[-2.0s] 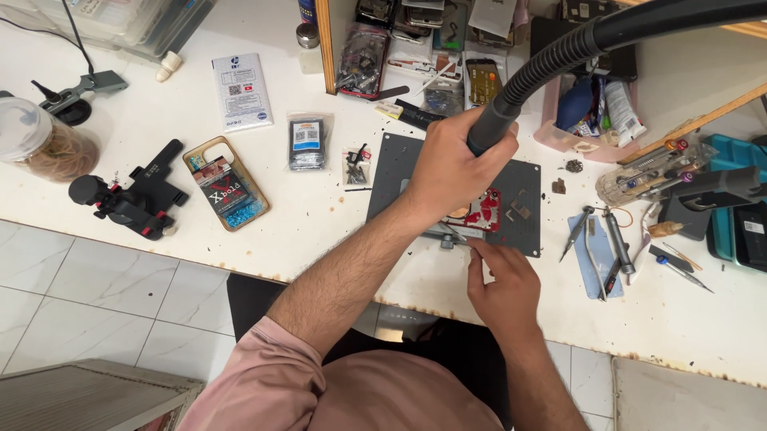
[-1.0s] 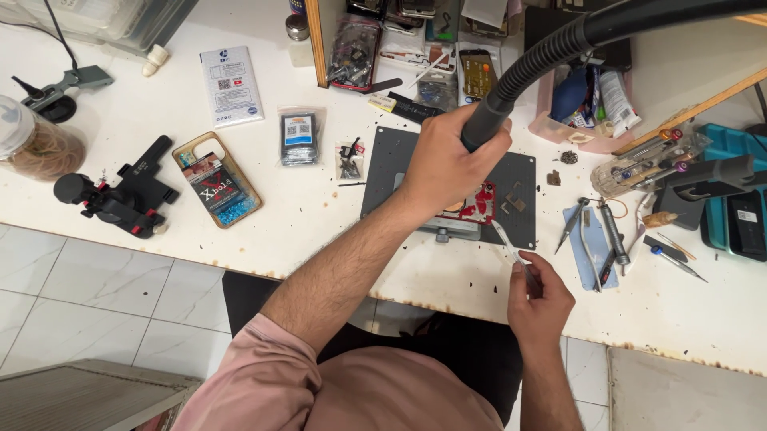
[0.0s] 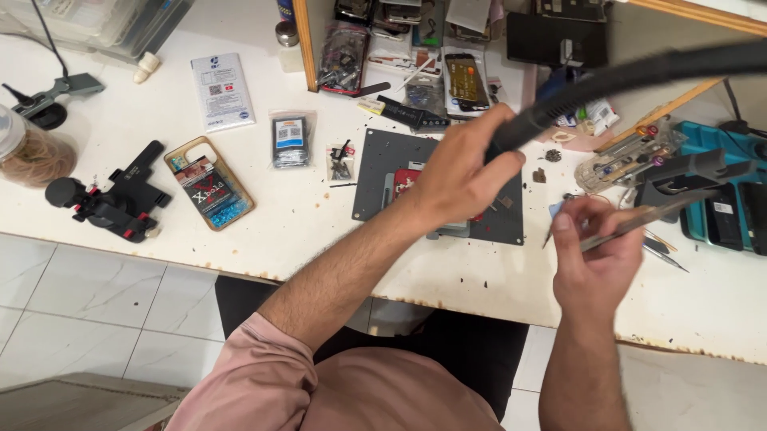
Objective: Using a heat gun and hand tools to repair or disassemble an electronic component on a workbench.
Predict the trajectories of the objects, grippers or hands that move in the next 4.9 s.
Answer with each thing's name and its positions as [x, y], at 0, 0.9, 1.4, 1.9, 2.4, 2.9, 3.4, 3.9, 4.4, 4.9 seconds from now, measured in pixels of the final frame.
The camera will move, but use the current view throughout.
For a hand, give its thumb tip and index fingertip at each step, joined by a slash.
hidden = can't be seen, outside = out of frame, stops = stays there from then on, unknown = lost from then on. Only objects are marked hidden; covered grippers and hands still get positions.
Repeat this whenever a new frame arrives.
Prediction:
black heat gun with hose: [508, 135] outside [750, 159] [724, 160] [689, 162] stops
thin metal scraper knife: [623, 227] hidden hidden hidden [474, 220] [469, 218] [451, 220] stops
left hand: [522, 160]/[518, 153] [411, 229]/[416, 232] [381, 230]/[381, 242] [406, 240]/[409, 238] [436, 222]/[442, 234] [430, 215]/[440, 234] [438, 225]/[442, 236] stops
right hand: [564, 215]/[602, 234] outside outside unknown

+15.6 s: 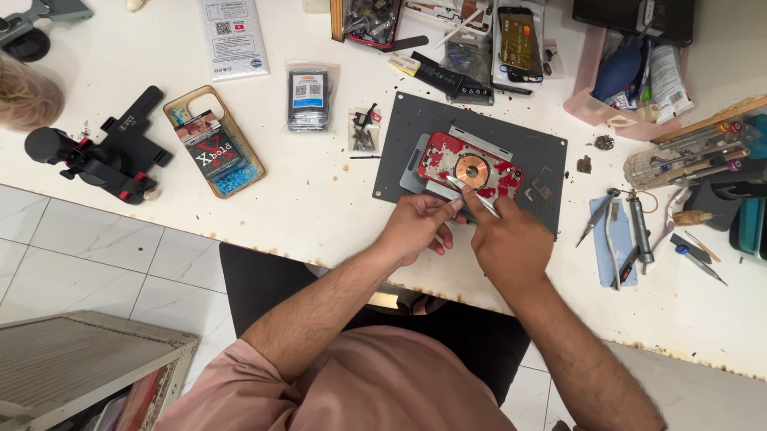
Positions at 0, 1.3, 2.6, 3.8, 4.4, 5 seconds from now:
thin metal scraper knife: [477, 198] [473, 196] [472, 193] [485, 183] [476, 191] [477, 191]
right hand: [492, 216]/[469, 197] [482, 218]/[463, 193] [492, 215]/[471, 196] [494, 196]/[488, 182] [489, 208]/[477, 192] [489, 211]/[470, 193]

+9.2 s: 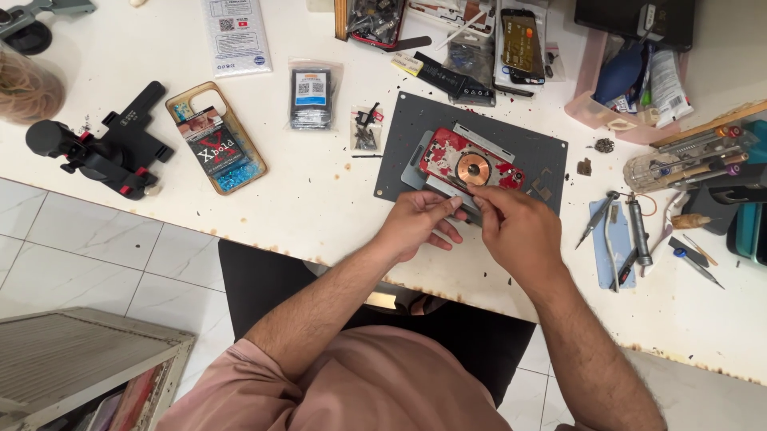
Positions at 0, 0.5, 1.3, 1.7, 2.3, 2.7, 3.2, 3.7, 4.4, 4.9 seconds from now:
right hand: [478, 198]/[474, 192] [487, 206]/[473, 195] [482, 201]/[471, 193] [487, 200]/[472, 191] [487, 205]/[470, 192] [483, 208]/[468, 191] [482, 206]/[466, 191] [478, 211]/[459, 189] [478, 207]/[469, 190] [475, 203]/[469, 187]

